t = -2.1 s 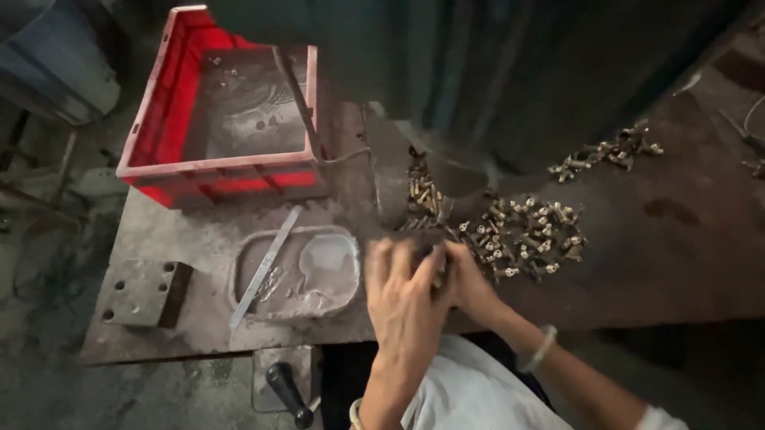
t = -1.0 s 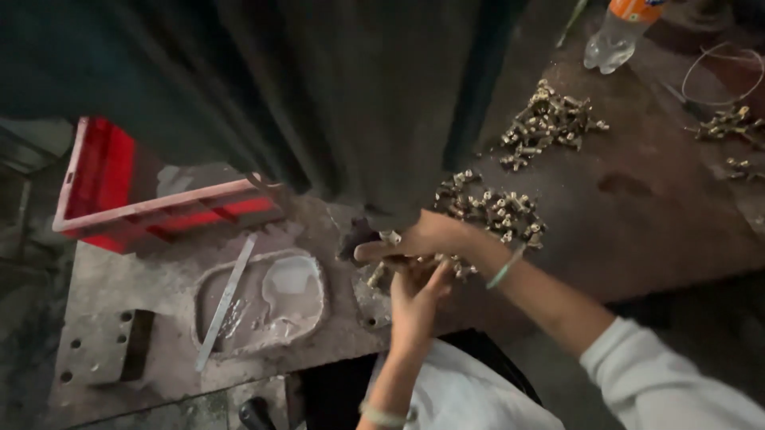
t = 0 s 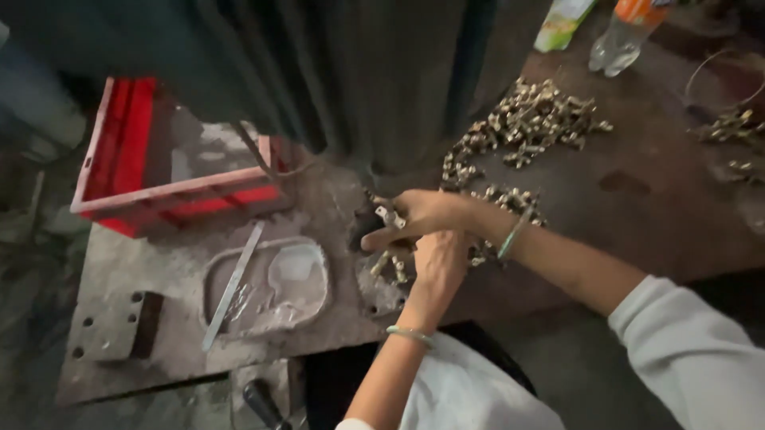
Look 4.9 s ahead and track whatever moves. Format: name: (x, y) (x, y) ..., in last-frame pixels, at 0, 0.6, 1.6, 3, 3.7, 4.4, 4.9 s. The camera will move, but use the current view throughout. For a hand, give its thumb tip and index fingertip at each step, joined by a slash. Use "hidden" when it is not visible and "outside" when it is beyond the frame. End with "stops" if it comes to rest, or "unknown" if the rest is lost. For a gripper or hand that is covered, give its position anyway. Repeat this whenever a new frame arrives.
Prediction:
dark handheld fixture: (368, 227) (368, 200) (361, 201) (371, 197) (380, 229) (404, 263) (377, 234)
brass fitting: (380, 264) (380, 264) (380, 264) (372, 288) (325, 248) (270, 202) hidden
brass fitting: (390, 216) (389, 212) (380, 209) (388, 208) (385, 226) (382, 257) (382, 257)
brass fitting: (400, 271) (400, 271) (400, 271) (400, 271) (400, 271) (397, 257) (394, 247)
small brass pin: hidden (298, 290) (386, 286) hidden hidden hidden hidden
left hand: (462, 241)/(461, 233) (303, 308)/(305, 290) (394, 304)/(384, 293) (367, 298)/(366, 282) (373, 265)/(378, 230) (276, 280)/(273, 268) (400, 259)/(376, 232)
right hand: (369, 248)/(398, 246) (360, 204)/(378, 222) (349, 209)/(365, 227) (359, 200)/(379, 231) (387, 244)/(392, 238) (426, 286)/(413, 280) (387, 265)/(385, 248)

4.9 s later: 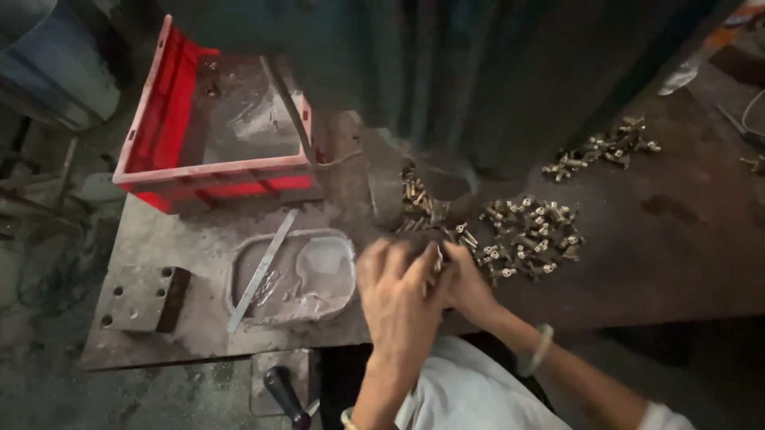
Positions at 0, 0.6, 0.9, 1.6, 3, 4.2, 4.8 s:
dark handheld fixture: (421, 245) (427, 222) (411, 229) (421, 219) stops
brass fitting: (419, 268) (419, 268) (419, 268) (419, 268) (419, 268) (419, 268) (408, 301)
brass fitting: (438, 260) (441, 236) (444, 243) (453, 215) (433, 227) (430, 222) (436, 227)
brass fitting: hidden hidden hidden (471, 284) (423, 294) stops
left hand: (447, 275)/(426, 244) (481, 321)/(479, 301) (486, 271)/(484, 249) (457, 314)/(467, 282) (343, 298)/(343, 287) (409, 291)/(400, 280) (405, 310)/(400, 290)
right hand: (424, 277)/(424, 259) (413, 215)/(426, 229) (409, 225)/(437, 253) (416, 246)/(437, 247) (410, 211)/(410, 223) (404, 229)/(421, 244) (403, 219)/(416, 244)

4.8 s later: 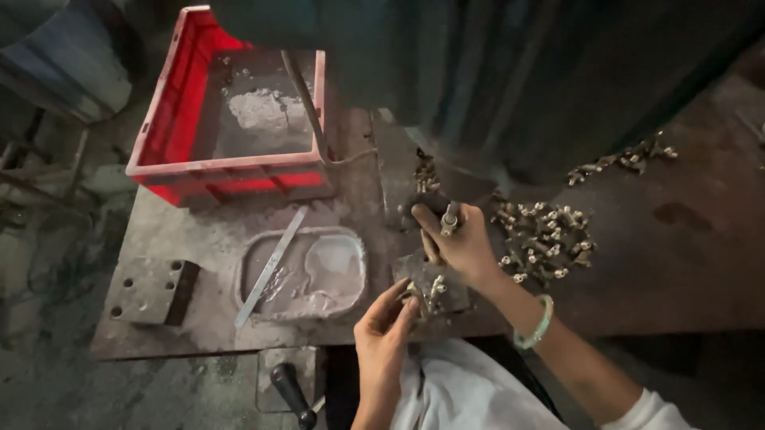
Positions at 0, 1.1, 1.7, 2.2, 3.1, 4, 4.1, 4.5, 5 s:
dark handheld fixture: (430, 208) (428, 283) (450, 273) (421, 193) (412, 228) (423, 224) (425, 224) (426, 209) (426, 203)
brass fitting: (449, 219) (437, 273) (416, 263) stops
brass fitting: (438, 288) hidden (427, 272) (441, 210) (442, 239) (445, 220) (448, 221) (451, 212) (449, 214)
left hand: (411, 303)/(406, 283) (435, 290)/(423, 268) (438, 287)/(425, 262) (423, 291)/(406, 261) (485, 290)/(487, 271) (478, 280)/(479, 267) (493, 279)/(493, 267) (496, 322)/(500, 294) (335, 296)/(341, 286)
right hand: (414, 210)/(426, 236) (462, 305)/(456, 275) (441, 292)/(440, 267) (412, 201)/(420, 216) (407, 235)/(433, 252) (417, 239)/(430, 247) (415, 237)/(444, 252) (416, 219)/(432, 240) (413, 207)/(426, 230)

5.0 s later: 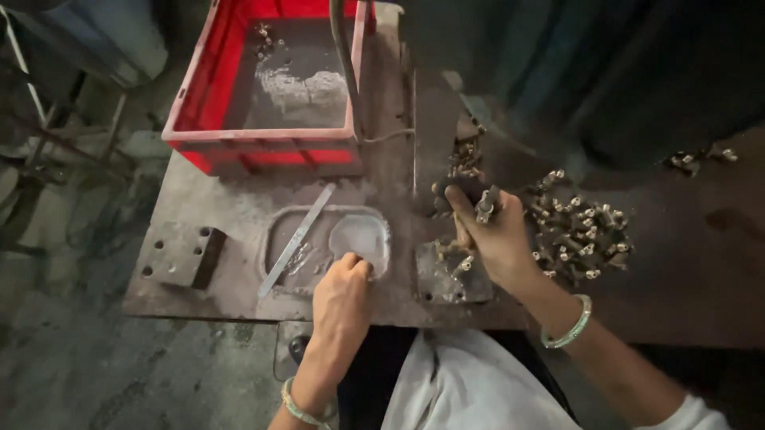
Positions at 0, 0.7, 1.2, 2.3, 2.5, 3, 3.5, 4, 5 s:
dark handheld fixture: (464, 191) (463, 192) (471, 191) (460, 223) (466, 244) (470, 257) (459, 226) (467, 197) (442, 224)
brass fitting: (445, 250) (445, 250) (448, 249) hidden hidden (335, 118) hidden hidden hidden
brass fitting: (486, 204) (481, 205) (488, 202) (479, 214) (485, 238) (439, 252) stops
brass fitting: (463, 266) (463, 266) (463, 266) hidden hidden hidden (482, 239) (477, 219) (462, 224)
small brass pin: (368, 275) (444, 283) hidden hidden hidden hidden hidden hidden hidden
left hand: (361, 277)/(367, 268) (439, 301)/(437, 286) (438, 266)/(438, 249) (467, 257)/(481, 227) (445, 262)/(448, 236) (372, 240)/(372, 221) (493, 263)/(472, 228) (499, 249)/(494, 235) (459, 309)/(476, 279)
right hand: (449, 194)/(461, 219) (446, 191)/(446, 209) (456, 189)/(456, 209) (461, 239)/(459, 231) (473, 258)/(484, 243) (491, 285)/(483, 275) (466, 240)/(465, 240) (461, 203)/(460, 224) (449, 235)/(472, 243)

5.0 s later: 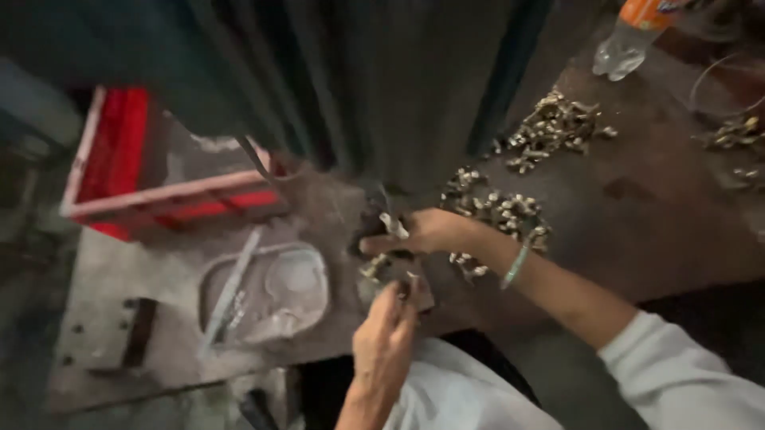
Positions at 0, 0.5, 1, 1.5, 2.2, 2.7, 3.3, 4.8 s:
dark handheld fixture: (372, 231) (379, 220) (385, 197) (386, 193) (373, 205) (384, 201) stops
brass fitting: (374, 266) (374, 266) (374, 266) (374, 266) (374, 266) (372, 279) (371, 292) (336, 244)
brass fitting: (393, 226) (401, 215) (402, 206) (405, 206) (394, 209) (402, 208) stops
brass fitting: (409, 284) (390, 285) stops
small brass pin: hidden hidden hidden (315, 285) (380, 296) hidden hidden hidden
left hand: (406, 308)/(414, 276) (464, 252)/(469, 248) (331, 302)/(332, 289) (313, 292)/(313, 283) (380, 313)/(370, 306) (385, 269)/(372, 249) (366, 298)/(354, 278) (340, 264)/(301, 234)
right hand: (378, 240)/(406, 242) (370, 238)/(400, 243) (370, 204)/(383, 220) (374, 200)/(381, 211) (365, 206)/(375, 221) (370, 208)/(372, 215) (373, 204)/(389, 225) (372, 212)/(379, 220)

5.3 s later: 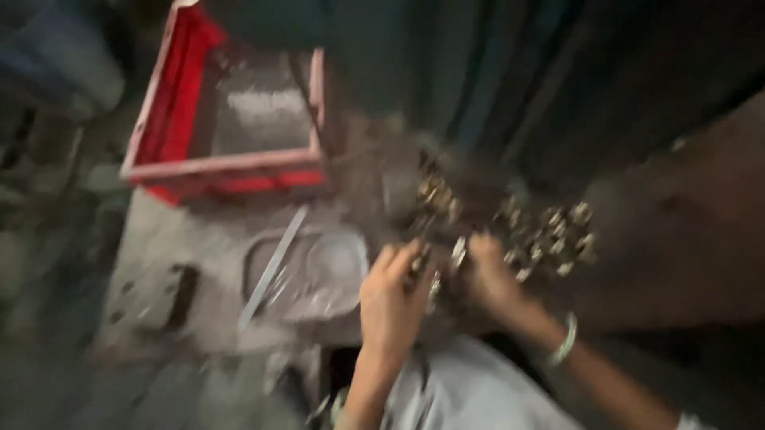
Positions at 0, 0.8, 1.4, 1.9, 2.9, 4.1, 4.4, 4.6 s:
dark handheld fixture: (454, 259) (456, 276) (429, 205) (426, 219) (441, 215) (446, 189) (447, 190) (441, 200)
brass fitting: (459, 251) (425, 251) stops
brass fitting: (434, 287) (451, 262) (454, 207) (462, 237) (475, 211) (471, 208) (464, 208) (463, 208)
brass fitting: hidden hidden hidden hidden (477, 284) (446, 273) stops
left hand: (429, 277)/(424, 254) (455, 273)/(440, 255) (465, 311)/(455, 279) (520, 237)/(524, 223) (468, 315)/(489, 283) (414, 321)/(425, 302) (347, 287)/(356, 270) (353, 283)/(357, 271)
right hand: (446, 267)/(449, 258) (447, 279)/(442, 259) (424, 215)/(424, 219) (421, 217)/(434, 234) (426, 230)/(452, 240) (434, 196)/(444, 217) (425, 194)/(436, 216) (432, 197)/(437, 212)

